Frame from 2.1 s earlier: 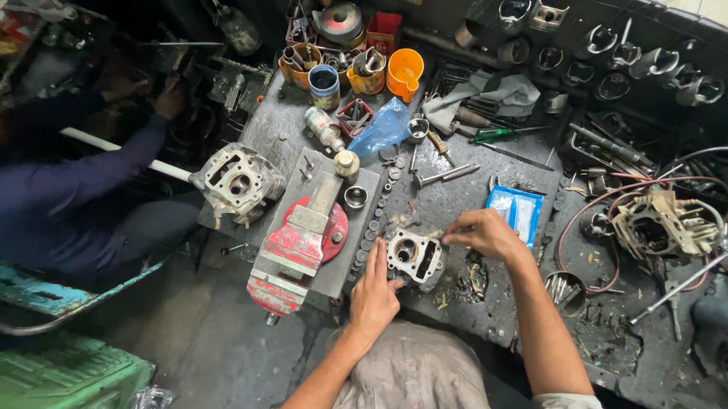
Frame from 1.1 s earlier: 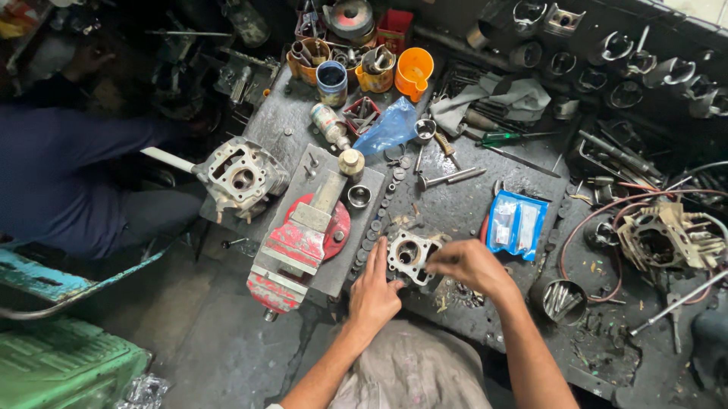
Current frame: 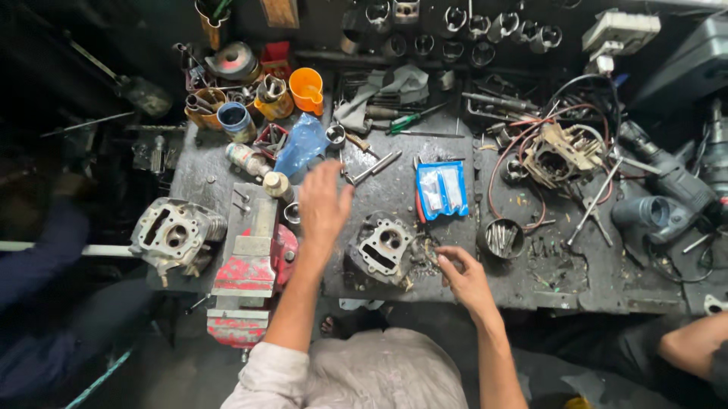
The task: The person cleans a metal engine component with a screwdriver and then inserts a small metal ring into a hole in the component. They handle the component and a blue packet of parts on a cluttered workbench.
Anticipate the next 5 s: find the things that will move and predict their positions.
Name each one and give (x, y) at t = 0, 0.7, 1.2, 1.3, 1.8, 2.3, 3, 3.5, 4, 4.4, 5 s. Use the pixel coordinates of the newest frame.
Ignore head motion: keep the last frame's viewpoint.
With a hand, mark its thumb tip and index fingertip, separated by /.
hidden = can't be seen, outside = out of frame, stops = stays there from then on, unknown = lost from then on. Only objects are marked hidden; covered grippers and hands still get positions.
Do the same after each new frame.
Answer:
small silver cylinder head: (383, 248) (368, 253) (358, 251) stops
yellow-handled screwdriver: (448, 254) (429, 254) (398, 258) (392, 261) (396, 253) (397, 255) (395, 243) (399, 223) (393, 245) (392, 234) (397, 243)
left hand: (352, 197)/(342, 171) (362, 290)/(368, 225) (354, 277)/(323, 237) stops
right hand: (440, 260)/(436, 252) (422, 257)/(421, 249) (381, 264)/(382, 255) (381, 265)/(381, 255) (383, 262)/(382, 254) (386, 257)/(386, 249) (387, 251)/(385, 241) (388, 231)/(390, 224) (383, 257)/(383, 249) (382, 239)/(383, 233) (385, 253)/(382, 248)

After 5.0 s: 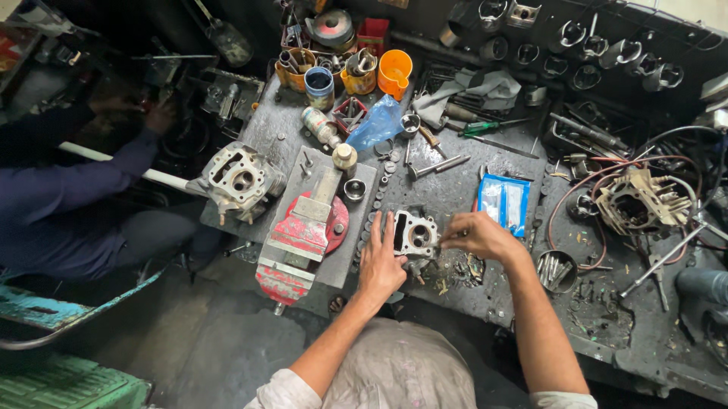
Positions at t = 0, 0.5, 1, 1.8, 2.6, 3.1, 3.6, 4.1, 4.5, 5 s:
yellow-handled screwdriver: (457, 236) (458, 218) (455, 247) (464, 238) (468, 222) (470, 250) (469, 256) (466, 262) (473, 254) (461, 264)
left hand: (404, 260)/(387, 212) (404, 260)/(387, 213) (404, 260)/(387, 212) (403, 259)/(387, 212) (404, 261)/(379, 214) (407, 207)/(407, 177) (424, 265)/(406, 209) (426, 265)/(408, 210) (425, 265)/(406, 210) (421, 272)/(406, 211)
right hand: (443, 243)/(440, 237) (448, 229)/(449, 221) (446, 248)/(448, 240) (446, 246)/(449, 238) (455, 226)/(461, 220) (455, 247)/(459, 241) (455, 259)/(457, 252) (451, 262)/(455, 255) (460, 253)/(464, 248) (447, 260)/(451, 254)

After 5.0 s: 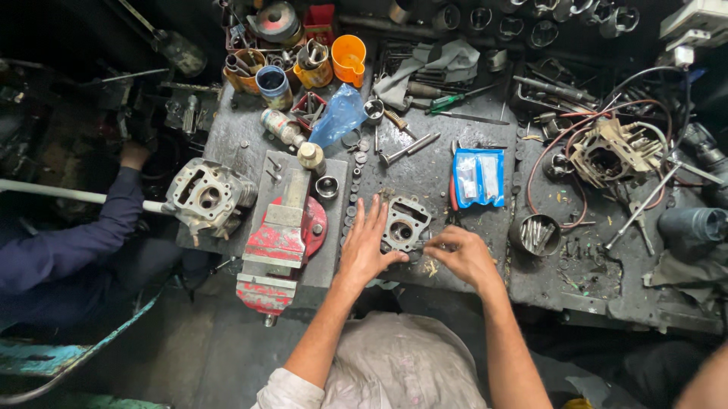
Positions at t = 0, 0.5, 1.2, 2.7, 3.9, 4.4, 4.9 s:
yellow-handled screwdriver: (444, 248) (444, 242) (440, 246) (443, 241) (441, 236) (447, 244) (439, 233)
left hand: (407, 262)/(381, 203) (405, 263)/(381, 204) (405, 263)/(381, 204) (405, 262)/(381, 204) (420, 257)/(379, 209) (385, 257)/(395, 206) (384, 260)/(370, 208)

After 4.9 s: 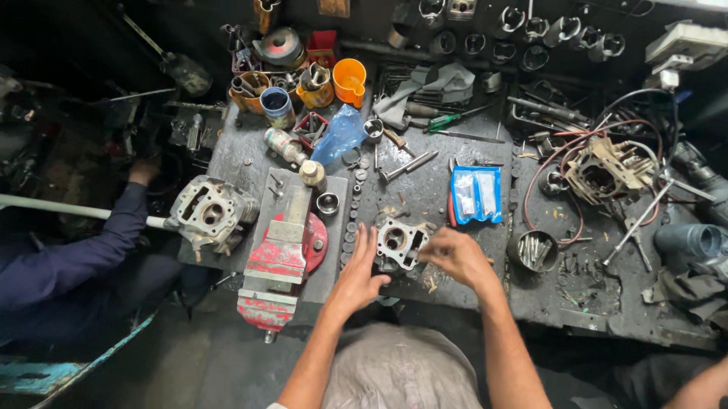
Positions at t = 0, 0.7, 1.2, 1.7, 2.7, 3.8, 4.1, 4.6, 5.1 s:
yellow-handled screwdriver: (438, 252) (436, 245) (454, 248) (448, 258) (433, 277) (431, 278) (432, 274) (433, 254) (425, 240)
right hand: (422, 257)/(422, 250) (421, 254)/(423, 246) (440, 249)/(444, 241) (434, 259)/(437, 251) (420, 273)/(423, 266) (422, 271)/(424, 267) (423, 271)/(427, 267) (418, 257)/(423, 252) (409, 252)/(416, 245)

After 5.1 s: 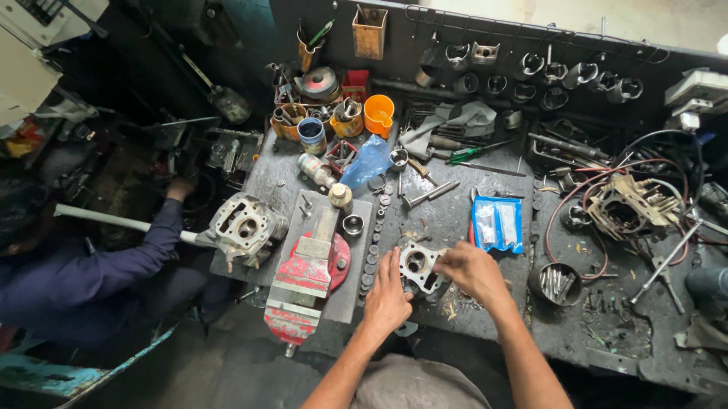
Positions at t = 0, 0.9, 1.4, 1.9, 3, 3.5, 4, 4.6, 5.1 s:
small silver cylinder head: (421, 267) (415, 268) (414, 268) (415, 267) (412, 267) (412, 267) (413, 268) (413, 262) (426, 253)
yellow-handled screwdriver: (450, 261) (459, 255) (467, 255) (458, 254) (462, 255) (463, 254) (465, 257) (437, 266) hidden
right hand: (434, 271)/(441, 266) (429, 262)/(430, 258) (429, 257)/(434, 252) (430, 257)/(432, 257) (430, 263)/(431, 258) (431, 261)/(432, 259) (431, 263)/(431, 258) (421, 268)/(426, 264) (423, 268)/(426, 263)

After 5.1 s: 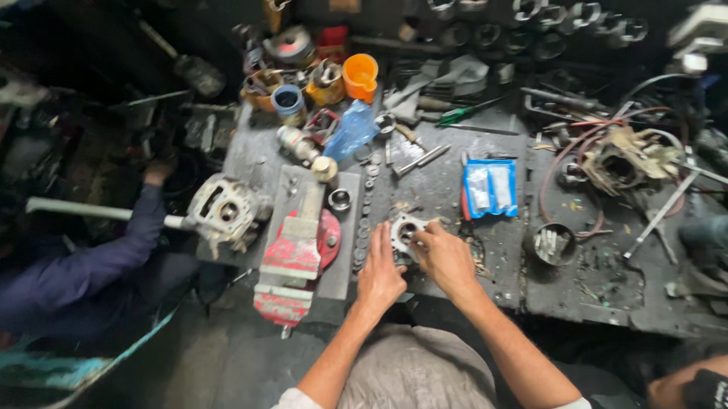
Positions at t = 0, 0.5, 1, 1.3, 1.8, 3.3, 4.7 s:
small silver cylinder head: (409, 236) (423, 234) (410, 252) (410, 252) (410, 252) (463, 151) (428, 182)
yellow-handled screwdriver: hidden hidden hidden (439, 330) (384, 316) (563, 255) (576, 191)
blue parts packet: (490, 187) (490, 187) (490, 187) (490, 187) (490, 187) (490, 187) (487, 251)
left hand: (401, 270)/(382, 224) (400, 262)/(380, 219) (375, 305)/(374, 287) (400, 312)/(409, 296) (397, 317)/(397, 309) (461, 184)/(436, 122) (482, 245)/(477, 243)
right hand: (410, 246)/(413, 240) (411, 250)/(409, 242) (451, 276)/(462, 249) (438, 304)/(454, 274) (435, 322)/(429, 309) (551, 265)/(538, 255) (506, 249)/(497, 242)

